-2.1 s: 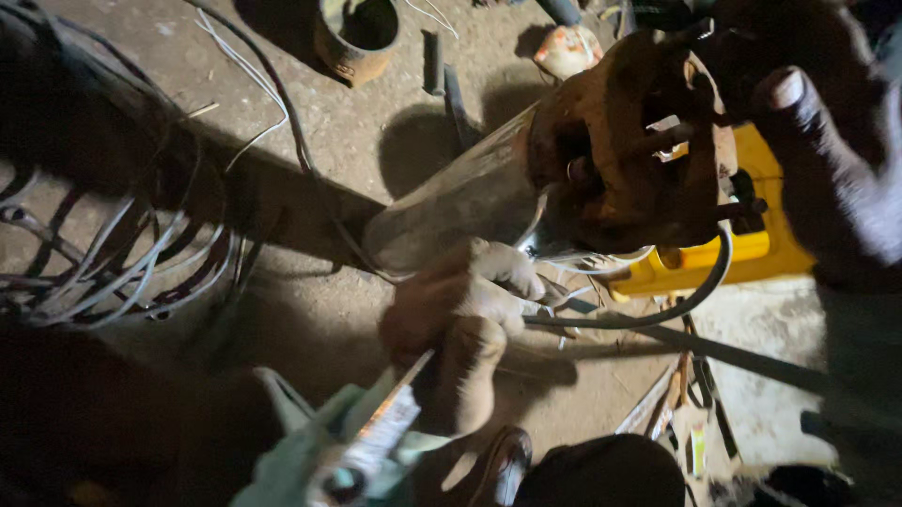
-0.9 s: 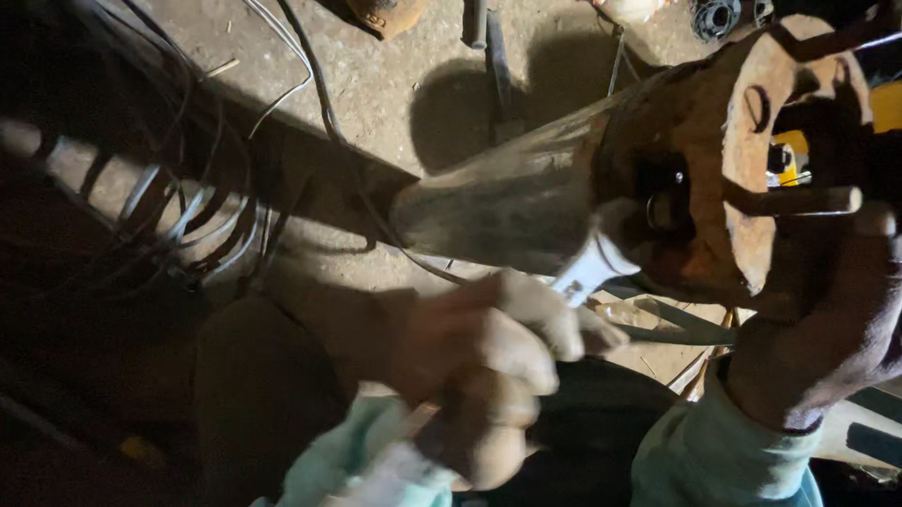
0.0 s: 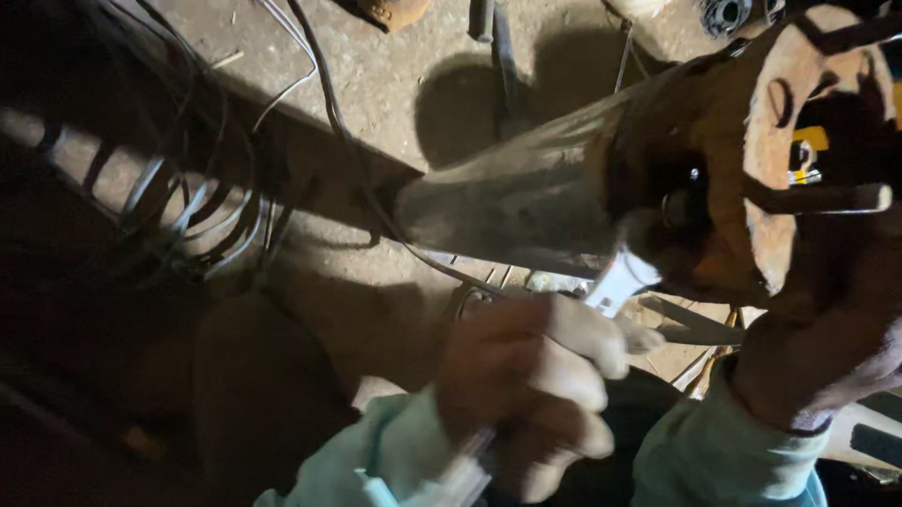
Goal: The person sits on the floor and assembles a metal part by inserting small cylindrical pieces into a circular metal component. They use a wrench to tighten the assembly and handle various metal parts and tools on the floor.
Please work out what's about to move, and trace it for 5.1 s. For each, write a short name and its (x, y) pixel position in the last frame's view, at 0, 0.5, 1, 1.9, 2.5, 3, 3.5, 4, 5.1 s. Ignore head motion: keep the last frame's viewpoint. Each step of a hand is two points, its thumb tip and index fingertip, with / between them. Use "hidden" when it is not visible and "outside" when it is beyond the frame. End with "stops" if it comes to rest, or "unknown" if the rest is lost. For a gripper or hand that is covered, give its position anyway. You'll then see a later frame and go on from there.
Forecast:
silver combination wrench: (564, 338) (426, 177) (584, 364) (424, 175) (420, 180) (543, 367) (511, 394) (357, 276) (419, 176)
left hand: (623, 441)/(588, 388) (575, 260)/(566, 291) (682, 417)/(633, 375) (688, 202)/(662, 210) (603, 193)/(613, 228) (630, 325)/(615, 337) (577, 345)/(569, 351) (553, 200)/(565, 230) (587, 138)/(590, 187)
right hand: (816, 216)/(843, 179) (838, 241)/(833, 193) (858, 249)/(807, 232) (821, 223)/(829, 197) (834, 224)/(838, 178) (896, 231)/(849, 175) (880, 236)/(843, 178) (880, 236)/(844, 175) (873, 225)/(838, 170)

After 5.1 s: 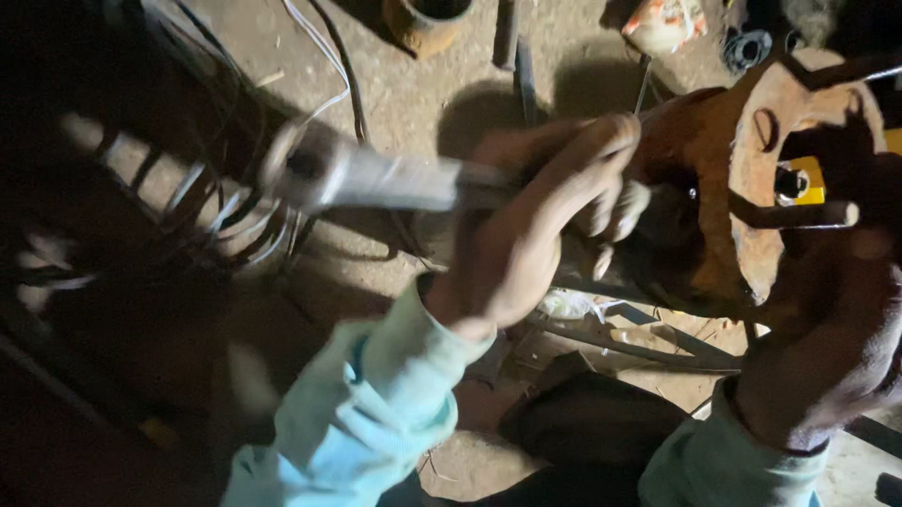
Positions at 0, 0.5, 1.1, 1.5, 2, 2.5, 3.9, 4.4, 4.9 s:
silver combination wrench: (448, 186) (451, 224) (585, 395) (586, 341) (537, 345) (510, 274) (484, 237) (427, 90) (470, 221)
steel pump cylinder with rusty flange: (648, 204) (649, 204) (641, 194) (642, 196) (659, 203) (648, 217) (631, 210) (618, 213) (622, 219)
left hand: (603, 158)/(605, 203) (653, 212)/(642, 253) (691, 343)/(681, 337) (605, 404)/(610, 373) (485, 433)/(539, 390) (466, 357)/(507, 290) (470, 290)/(437, 218) (366, 111)/(362, 115) (395, 275)/(452, 182)
right hand: (885, 254)/(849, 201) (865, 260)/(839, 198) (855, 271)/(834, 219) (861, 226)/(868, 175) (809, 201)/(802, 158) (775, 179)/(753, 151) (810, 203)/(773, 163) (806, 178)/(773, 152) (817, 197)/(810, 158)

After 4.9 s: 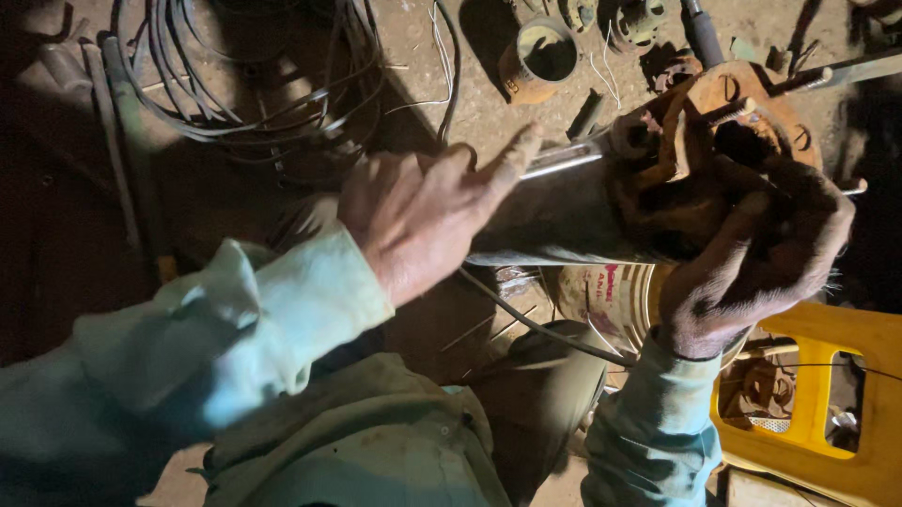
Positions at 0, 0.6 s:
silver combination wrench: (528, 168) (478, 178)
steel pump cylinder with rusty flange: (634, 190) (665, 201)
left hand: (458, 189)/(529, 131) (418, 194)/(464, 142)
right hand: (766, 199)/(769, 176) (706, 213)/(723, 191)

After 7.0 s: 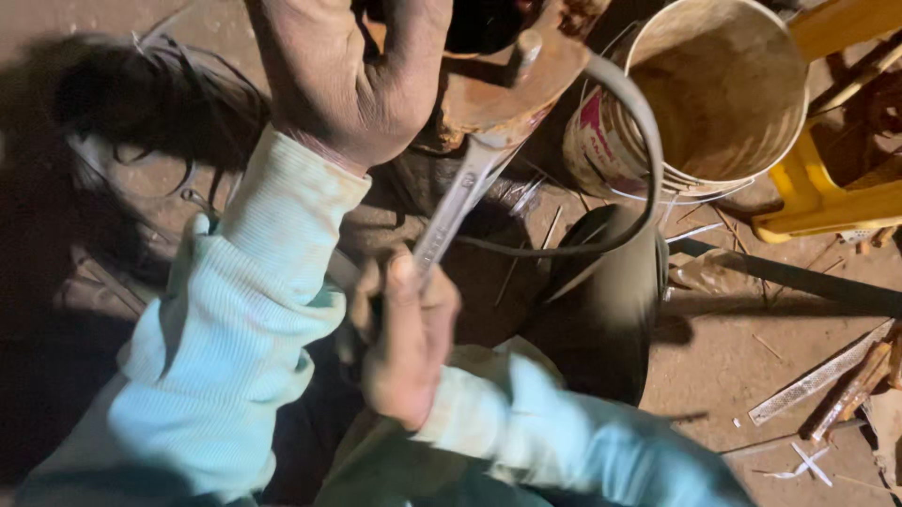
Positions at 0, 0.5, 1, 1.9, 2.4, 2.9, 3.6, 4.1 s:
silver combination wrench: (434, 239) (558, 240) (485, 244) (519, 230) (458, 231) (556, 204) (502, 241) (427, 222)
steel pump cylinder with rusty flange: hidden hidden (473, 97) (465, 93) (467, 91) (470, 92) (454, 87) (455, 89)
right hand: (422, 232)/(379, 263) (570, 276)/(555, 310) (477, 267)/(445, 293) (528, 261)/(505, 298) (457, 259)/(417, 285) (577, 220)/(561, 249) (493, 272)/(466, 312) (406, 241)/(359, 264)

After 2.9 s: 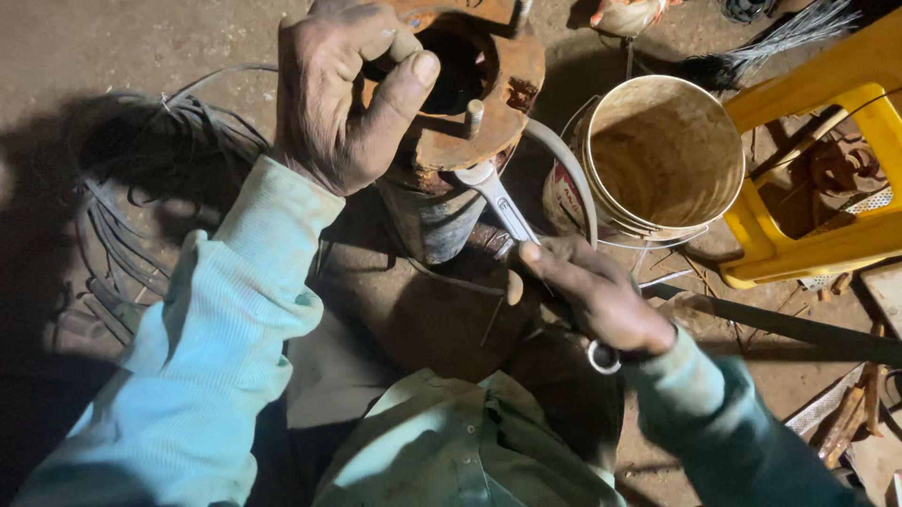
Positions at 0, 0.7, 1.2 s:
silver combination wrench: (528, 246) (478, 277) (410, 257)
left hand: (426, 60)/(400, 76) (424, 41)/(408, 61) (429, 29)/(391, 71)
right hand: (547, 260)/(535, 288) (469, 305)/(445, 343) (390, 273)/(347, 294)

